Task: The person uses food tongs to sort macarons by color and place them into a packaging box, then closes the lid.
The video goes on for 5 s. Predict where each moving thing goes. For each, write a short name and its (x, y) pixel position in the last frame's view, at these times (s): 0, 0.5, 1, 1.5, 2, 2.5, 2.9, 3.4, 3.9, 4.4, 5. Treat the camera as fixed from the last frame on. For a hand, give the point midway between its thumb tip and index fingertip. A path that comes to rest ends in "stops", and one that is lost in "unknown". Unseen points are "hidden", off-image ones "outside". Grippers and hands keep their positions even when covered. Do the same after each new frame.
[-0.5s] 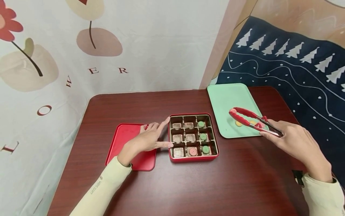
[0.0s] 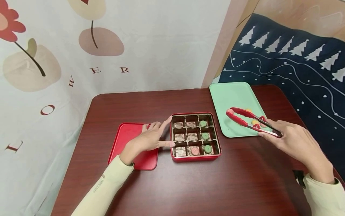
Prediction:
red food tongs: (256, 122) (251, 123) (242, 126) (233, 130) (228, 134) (223, 138) (222, 139) (221, 139) (220, 139) (222, 138) (228, 135)
pink macaron: (230, 112) (224, 113) (215, 118) (206, 123) (201, 127) (196, 132) (194, 134) stops
right hand: (261, 129) (256, 131) (246, 134) (236, 135) (232, 140) (227, 144) (225, 145) (223, 145) (223, 145) (225, 144) (231, 140)

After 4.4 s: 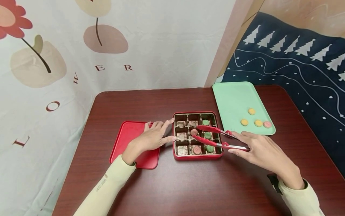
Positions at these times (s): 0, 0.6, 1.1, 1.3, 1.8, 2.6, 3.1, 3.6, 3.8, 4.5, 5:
red food tongs: (224, 138) (231, 135) (239, 131) (243, 130) (249, 129) (257, 128) (263, 128) (268, 128) (270, 128) (278, 130) (286, 133)
right hand: (227, 144) (234, 140) (242, 137) (246, 137) (252, 135) (260, 135) (266, 136) (270, 136) (273, 137) (282, 138) (288, 140)

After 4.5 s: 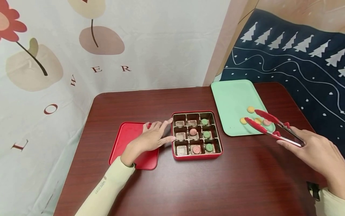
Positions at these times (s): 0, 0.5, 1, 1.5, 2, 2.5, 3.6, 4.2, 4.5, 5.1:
red food tongs: (278, 128) (286, 131) (290, 133) (291, 133) (293, 132) (289, 130) (285, 125) (268, 121) (260, 120) (252, 121)
pink macaron: (267, 122) (267, 122) (267, 122) (267, 122) (267, 122) (265, 122) (258, 115) (241, 110) (234, 110) (226, 113)
right hand: (282, 136) (288, 138) (292, 140) (296, 141) (298, 139) (295, 136) (288, 133) (271, 128) (264, 128) (256, 128)

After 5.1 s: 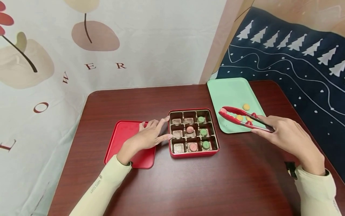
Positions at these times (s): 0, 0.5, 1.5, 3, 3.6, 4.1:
red food tongs: (249, 119) (241, 119) (229, 119) (214, 120) (212, 120) (216, 121)
pink macaron: (223, 110) (216, 112) (204, 114) (191, 118) (188, 120) (188, 120)
right hand: (252, 126) (245, 125) (233, 125) (217, 125) (215, 125) (219, 127)

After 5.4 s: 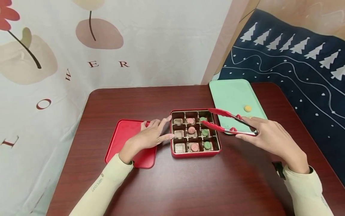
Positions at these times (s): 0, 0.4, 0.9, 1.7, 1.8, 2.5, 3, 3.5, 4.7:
red food tongs: (233, 122) (238, 123) (241, 123) (249, 124) (249, 124) (254, 126) (257, 127) (260, 128) (264, 128)
right hand: (236, 127) (242, 128) (245, 129) (253, 131) (254, 131) (258, 132) (261, 134) (263, 134) (268, 135)

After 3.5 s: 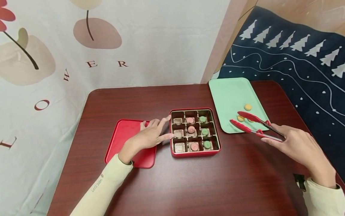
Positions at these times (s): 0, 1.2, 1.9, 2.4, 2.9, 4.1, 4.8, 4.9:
red food tongs: (260, 127) (264, 127) (264, 127) (264, 127) (262, 125) (247, 122) (243, 122) (242, 123)
yellow macaron: (240, 118) (240, 118) (241, 118) (240, 118) (237, 115) (222, 114) (216, 114) (214, 114)
right hand: (263, 133) (268, 134) (268, 135) (267, 135) (265, 132) (251, 130) (245, 128) (245, 129)

